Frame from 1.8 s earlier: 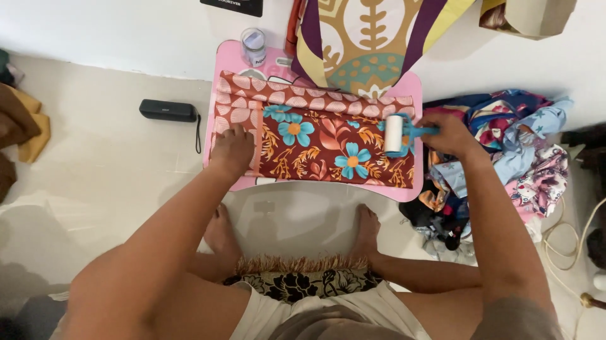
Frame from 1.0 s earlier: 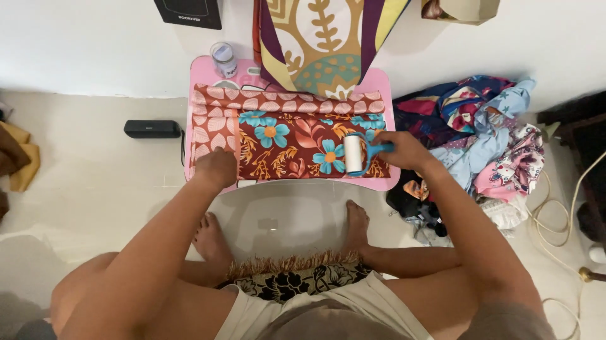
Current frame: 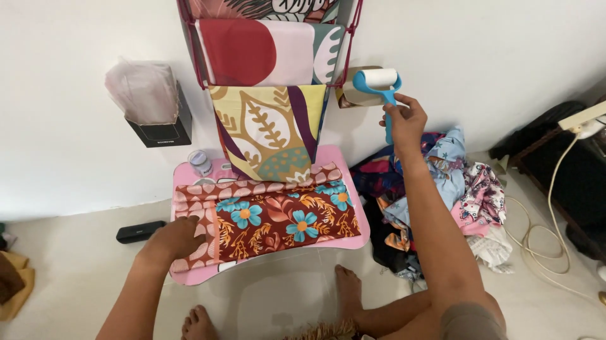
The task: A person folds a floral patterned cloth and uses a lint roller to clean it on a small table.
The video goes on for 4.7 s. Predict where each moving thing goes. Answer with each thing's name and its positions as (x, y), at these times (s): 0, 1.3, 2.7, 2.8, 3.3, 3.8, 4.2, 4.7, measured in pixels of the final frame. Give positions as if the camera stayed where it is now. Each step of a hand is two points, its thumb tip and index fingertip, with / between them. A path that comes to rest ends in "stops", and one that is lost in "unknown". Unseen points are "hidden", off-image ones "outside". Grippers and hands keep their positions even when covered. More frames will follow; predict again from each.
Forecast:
blue lint roller: (384, 93) (373, 114) stops
red floral patterned cloth: (267, 217) (257, 220) (255, 213) (257, 213) (259, 213) (259, 214) (259, 214) (255, 211)
left hand: (204, 237)/(195, 223) (181, 194)/(179, 181) (164, 183)/(165, 180) (167, 180)/(167, 177) (177, 171)/(177, 169) (180, 169)/(181, 168) (180, 173)/(181, 171) (168, 192)/(169, 188)
right hand: (388, 106)/(394, 97) (313, 174)/(310, 164) (338, 152)/(337, 150) (338, 150)/(335, 148) (335, 157)/(337, 145) (335, 162)/(331, 155) (318, 155)/(317, 154) (337, 168)/(332, 163)

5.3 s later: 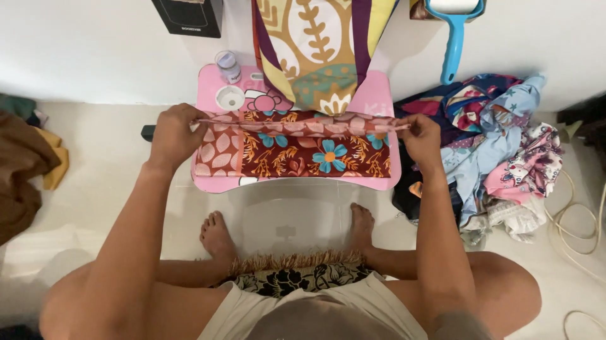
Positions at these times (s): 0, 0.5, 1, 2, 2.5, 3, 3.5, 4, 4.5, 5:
red floral patterned cloth: (294, 144) (299, 150) (297, 148) (299, 153) (295, 151) (296, 152) (298, 152) (296, 152) (296, 158) (296, 158)
left hand: (206, 125)/(206, 121) (211, 163)/(210, 159) (211, 175)/(211, 173) (280, 177)/(280, 176) (266, 181)/(266, 179) (214, 180)/(214, 176) (212, 178)/(210, 176) (228, 161)/(223, 159) (271, 149)/(259, 130) (242, 142)/(224, 126)
right hand: (402, 131)/(398, 124) (389, 169)/(387, 164) (383, 176)/(384, 171) (318, 183)/(318, 179) (320, 186)/(321, 183) (346, 184)/(345, 177) (375, 180)/(375, 177) (371, 164)/(373, 163) (318, 152)/(324, 132) (353, 150)/(366, 128)

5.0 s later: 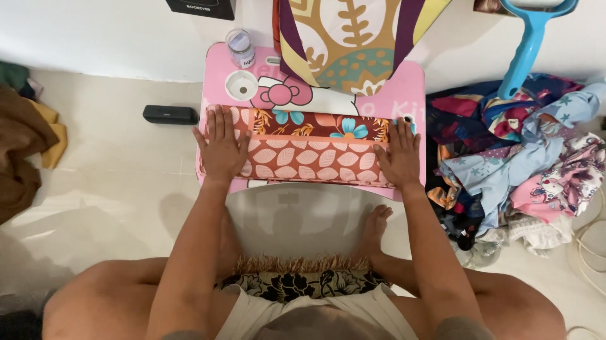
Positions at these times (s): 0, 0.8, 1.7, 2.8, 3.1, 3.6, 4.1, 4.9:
blue lint roller: (533, 28) (533, 28) (427, 119) (318, 127) (307, 143) (267, 148) (395, 156) (402, 132)
left hand: (248, 132)/(228, 112) (198, 74)/(151, 39) (90, 48)/(59, 28) (181, 69)/(121, 17) (190, 70)/(135, 21) (232, 125)/(212, 82) (251, 168)/(248, 158) (301, 189)/(310, 176)
right hand: (373, 147)/(390, 122) (581, 67)/(591, 61) (450, 133)/(458, 123) (312, 138)/(320, 124) (307, 156)/(311, 144) (267, 161)/(271, 151) (406, 173)/(411, 161) (423, 146)/(427, 137)

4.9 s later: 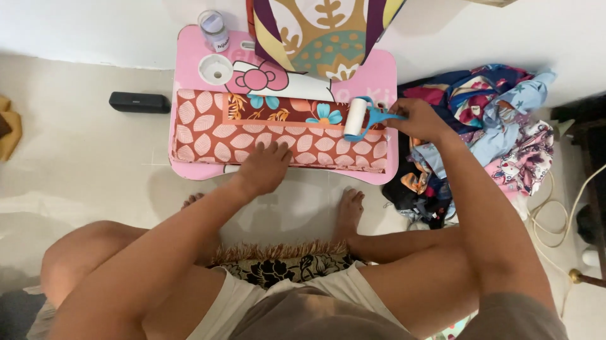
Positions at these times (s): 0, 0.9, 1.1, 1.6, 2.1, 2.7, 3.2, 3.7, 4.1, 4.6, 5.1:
blue lint roller: (370, 117) (244, 102) (204, 99) (247, 121) (209, 115) (338, 133) (365, 116) (391, 122) (374, 140) (378, 122) (252, 108)
left hand: (275, 164)/(284, 153) (279, 177)/(285, 170) (279, 174)/(285, 167) (278, 187)/(290, 176) (270, 176)/(270, 170) (238, 164)/(237, 154) (260, 166)/(265, 148) (275, 186)/(288, 166) (273, 184)/(288, 167) (271, 183)/(287, 165) (274, 177)/(280, 169)
right hand: (387, 124)/(392, 117) (261, 109)/(265, 99) (221, 108)/(227, 99) (263, 127)/(265, 117) (231, 120)/(233, 110) (358, 138)/(359, 129) (383, 123)/(386, 115) (409, 128)/(412, 121) (394, 143)/(396, 133) (396, 132)/(398, 122) (272, 115)/(272, 105)

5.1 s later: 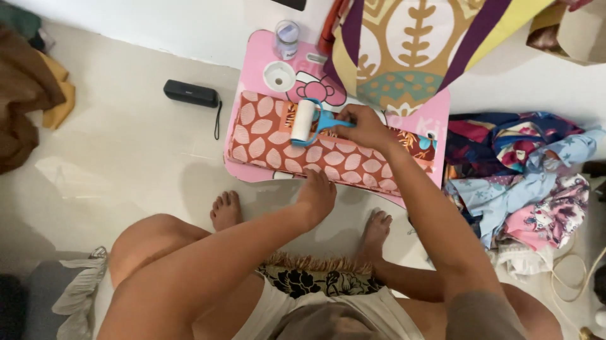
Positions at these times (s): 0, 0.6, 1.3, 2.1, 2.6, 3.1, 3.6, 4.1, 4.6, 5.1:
blue lint roller: (318, 122) (322, 131) (270, 120) (434, 177) (415, 169) (438, 161) (442, 152) (344, 125) (265, 101) (368, 153)
left hand: (328, 195)/(332, 186) (322, 202)/(334, 191) (326, 203)/(333, 193) (313, 190)/(319, 179) (312, 191)/(319, 181) (312, 191)/(320, 182) (308, 192)/(321, 178) (323, 193)/(332, 183) (313, 200)/(328, 184) (316, 200)/(326, 186)
right hand: (337, 132)/(338, 122) (339, 140)/(344, 131) (289, 131)/(292, 122) (453, 187)/(455, 177) (435, 179)/(438, 169) (459, 172)/(460, 163) (460, 164)/(463, 155) (363, 134)/(365, 124) (281, 112)/(286, 103) (387, 165)/(389, 156)

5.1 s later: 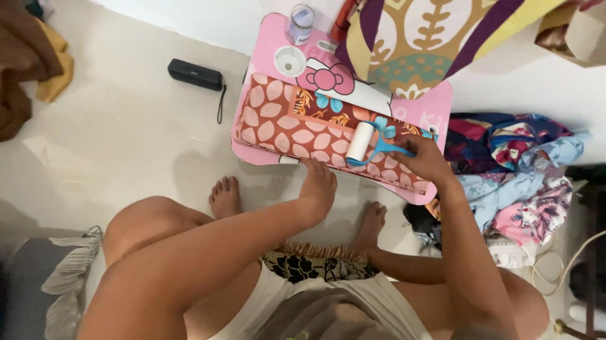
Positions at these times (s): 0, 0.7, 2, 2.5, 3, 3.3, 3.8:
blue lint roller: (375, 145) (437, 179) (406, 176) (402, 139) (388, 131) (356, 167) (350, 136)
left hand: (324, 189)/(333, 176) (321, 176)/(329, 163) (297, 174)/(305, 160) (290, 163)/(290, 154) (271, 143)/(263, 133) (260, 132)/(249, 117) (242, 127)/(237, 123)
right hand: (393, 157)/(395, 148) (448, 193)/(450, 194) (409, 186)/(415, 180) (401, 151)/(406, 143) (385, 139)/(391, 133) (355, 174)/(362, 166) (345, 146)/(352, 137)

